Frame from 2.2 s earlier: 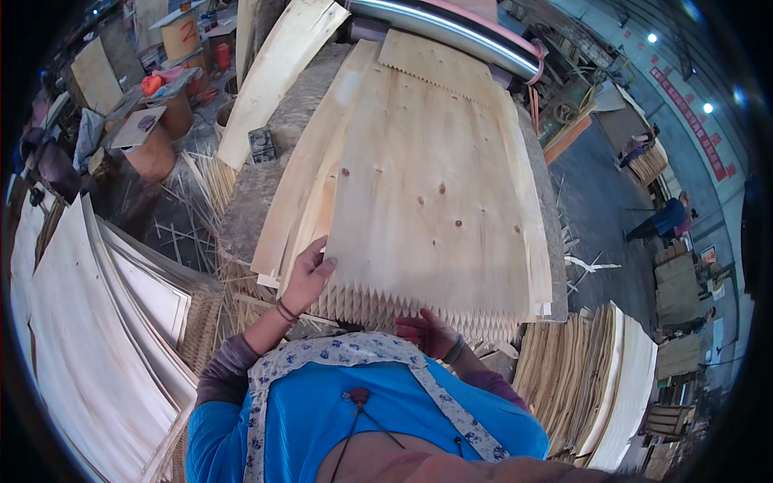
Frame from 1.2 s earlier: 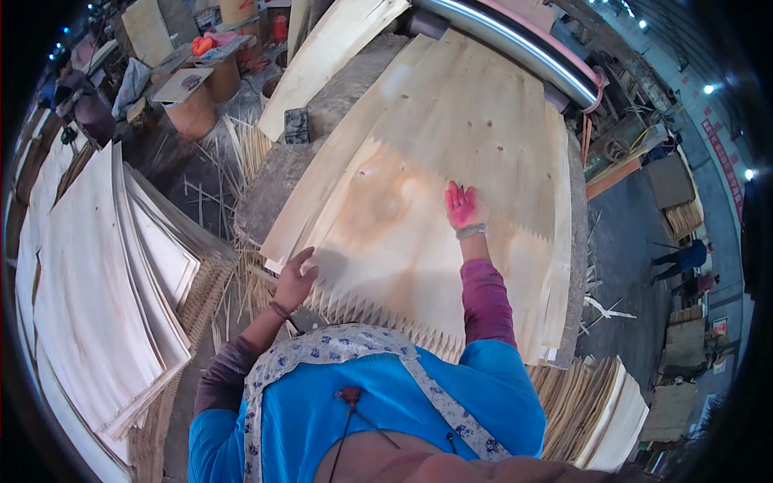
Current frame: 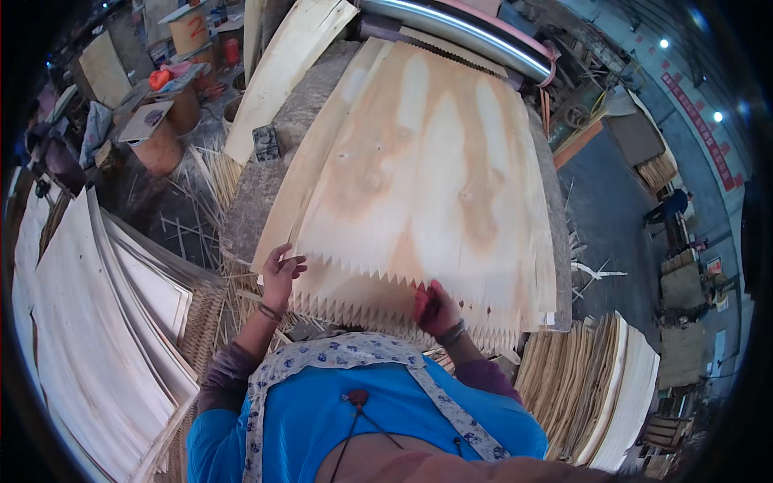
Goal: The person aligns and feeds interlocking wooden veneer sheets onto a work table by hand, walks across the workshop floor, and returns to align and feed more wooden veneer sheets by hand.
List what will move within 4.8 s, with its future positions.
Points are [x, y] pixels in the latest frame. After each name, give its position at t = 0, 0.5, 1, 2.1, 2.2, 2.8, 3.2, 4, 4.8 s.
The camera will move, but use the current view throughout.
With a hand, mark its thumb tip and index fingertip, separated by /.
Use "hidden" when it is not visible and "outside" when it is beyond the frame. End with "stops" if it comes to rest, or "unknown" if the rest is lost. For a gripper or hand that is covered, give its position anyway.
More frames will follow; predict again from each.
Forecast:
veneer sheet with orange patches: [423, 163] [435, 111] [439, 76] hidden hidden hidden hidden hidden hidden
pale veneer sheet with two cracks: [386, 304] [386, 304] [415, 204] [420, 154] [421, 152] [422, 166] stops
left hand: [294, 262]/[291, 246] [298, 279]/[295, 266] [310, 284]/[296, 262] [293, 274]/[288, 259] [292, 278]/[286, 262] [326, 301]/[307, 269] [326, 301]/[308, 266] [326, 300]/[306, 268] [326, 299]/[296, 266]
right hand: [437, 282]/[419, 285] [446, 190]/[437, 192] [437, 231]/[426, 227] [437, 260]/[426, 261] [436, 259]/[422, 263] [434, 282]/[417, 284] [436, 282]/[417, 281] [428, 288]/[414, 290] [429, 287]/[414, 290]

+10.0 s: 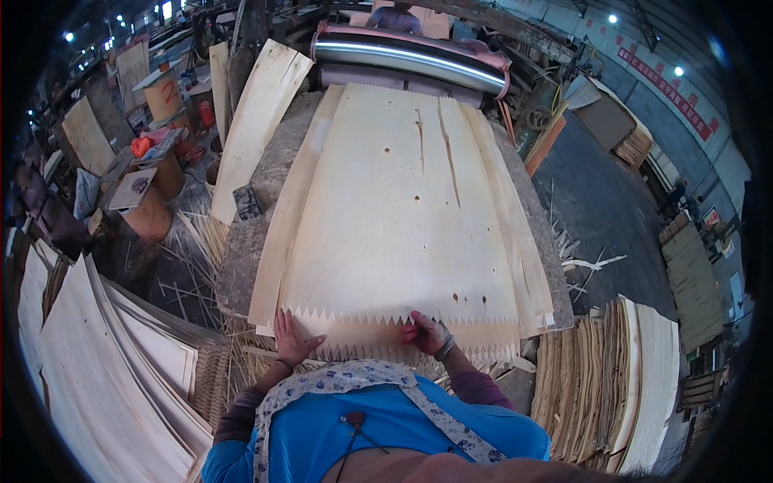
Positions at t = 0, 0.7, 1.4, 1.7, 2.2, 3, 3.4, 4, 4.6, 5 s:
right hand: [418, 313]/[412, 320] [436, 301]/[433, 305] [425, 312]/[420, 317] [428, 310]/[423, 316] [427, 311]/[424, 318] [429, 308]/[418, 317] [426, 311]/[418, 315] [425, 311]/[422, 317] stops

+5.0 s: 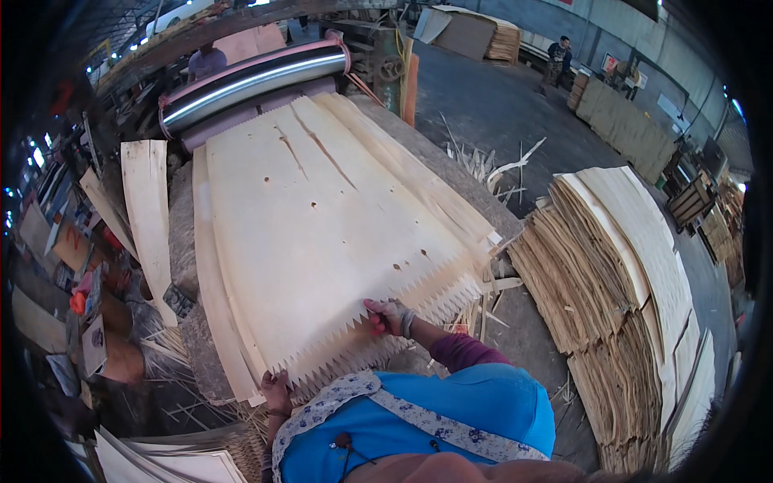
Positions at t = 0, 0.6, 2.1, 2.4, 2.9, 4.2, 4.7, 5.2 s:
pale veneer sheet with two cracks: [302, 220] [290, 219] [260, 226] [261, 195] [257, 170] [241, 118] hidden hidden
veneer sheet with two brown streaks: [335, 348] [335, 348] [335, 348] [335, 348] [335, 348] [263, 239] [244, 186] [184, 183]
pale speckled veneer sheet: hidden hidden hidden hidden hidden hidden [337, 314] [304, 273]
left hand: [283, 371]/[280, 370] [287, 372]/[283, 368] [290, 372]/[285, 368] [291, 375]/[284, 370] [290, 379]/[282, 374] [261, 371]/[256, 365] [277, 384]/[267, 379] [293, 379]/[271, 377]
right hand: [367, 301]/[373, 313] [370, 300]/[377, 312] [371, 297]/[374, 306] [351, 268]/[350, 275] [325, 235]/[325, 237] [385, 313]/[381, 328] [328, 243]/[328, 251] [336, 257]/[328, 260]

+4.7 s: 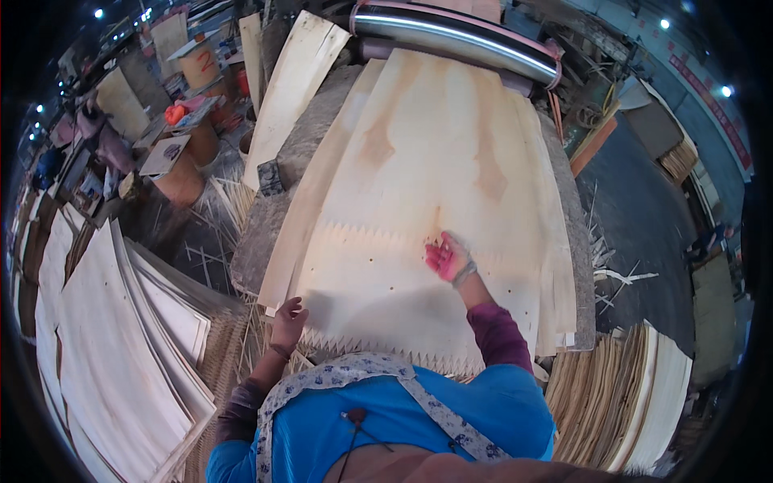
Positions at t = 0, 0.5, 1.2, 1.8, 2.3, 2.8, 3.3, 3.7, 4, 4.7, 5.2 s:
veneer sheet with two brown streaks: [432, 142] [388, 103] [388, 103] hidden hidden hidden hidden hidden hidden hidden hidden
pale speckled veneer sheet: [405, 296] [410, 245] [393, 232] [420, 154] [401, 103] [401, 103] [401, 103] hidden hidden hidden hidden
pale veneer sheet with dark knots: hidden hidden hidden [396, 300] [405, 246] [398, 236] [395, 204] [422, 154] [421, 77] stops
greyish tan veneer sheet: hidden hidden hidden hidden hidden hidden [383, 337] [383, 337] [399, 263] [409, 230] [419, 192]
left hand: [305, 311]/[300, 299] [322, 317]/[305, 301] [309, 286]/[303, 283] [311, 315]/[303, 301] [318, 314]/[304, 298] [302, 286]/[299, 280] [298, 295]/[297, 286] [303, 308]/[295, 297] [318, 319]/[308, 298] [312, 294]/[304, 283] [304, 305]/[300, 294]
right hand: [447, 233]/[441, 239] [443, 250]/[434, 246] [428, 355]/[406, 361] [446, 235]/[439, 241] [442, 237]/[436, 233] [420, 361]/[401, 369] [439, 320]/[426, 328] [452, 231]/[444, 233] [453, 212]/[442, 212] [434, 361]/[412, 371] [444, 303]/[439, 309]

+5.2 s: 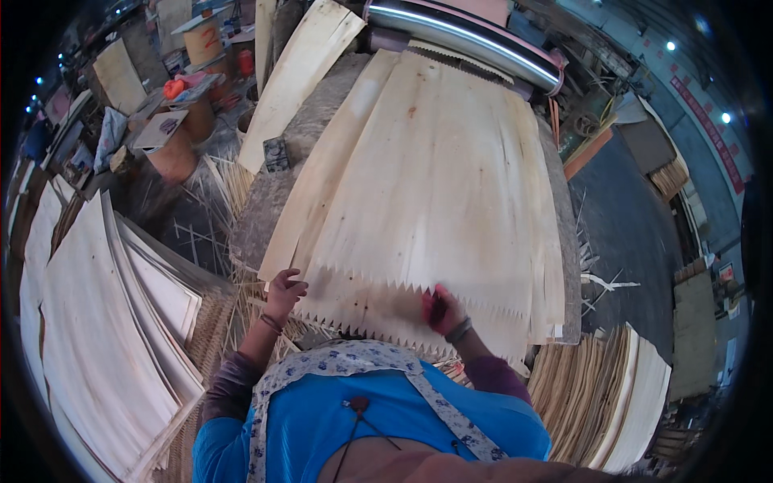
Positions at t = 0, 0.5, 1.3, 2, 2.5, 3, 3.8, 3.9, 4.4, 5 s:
greyish tan veneer sheet: [432, 175] [443, 130] [454, 78] hidden hidden hidden hidden hidden hidden hidden
striped veneer sheet: [393, 312] [391, 265] [421, 223] [422, 209] [435, 215] [441, 155] [446, 92] [446, 92] [446, 92] hidden
cream and tan veneer sheet: hidden hidden hidden hidden hidden [401, 292] [418, 223] [425, 216] [425, 194] [438, 133]
left hand: [304, 284]/[300, 273] [314, 300]/[303, 279] [309, 275]/[306, 265] [317, 285]/[310, 272] [323, 260]/[316, 248] [306, 285]/[301, 273] [305, 283]/[301, 275] [312, 278]/[308, 270] [297, 271]/[294, 260] [296, 289]/[291, 275]
right hand: [443, 287]/[437, 293] [457, 200]/[451, 201] [426, 346]/[407, 352] [436, 340]/[418, 342] [448, 349]/[427, 351] [450, 243]/[442, 250] [428, 310]/[411, 313] [425, 341]/[407, 348] [449, 319]/[426, 326] [466, 199]/[459, 203]

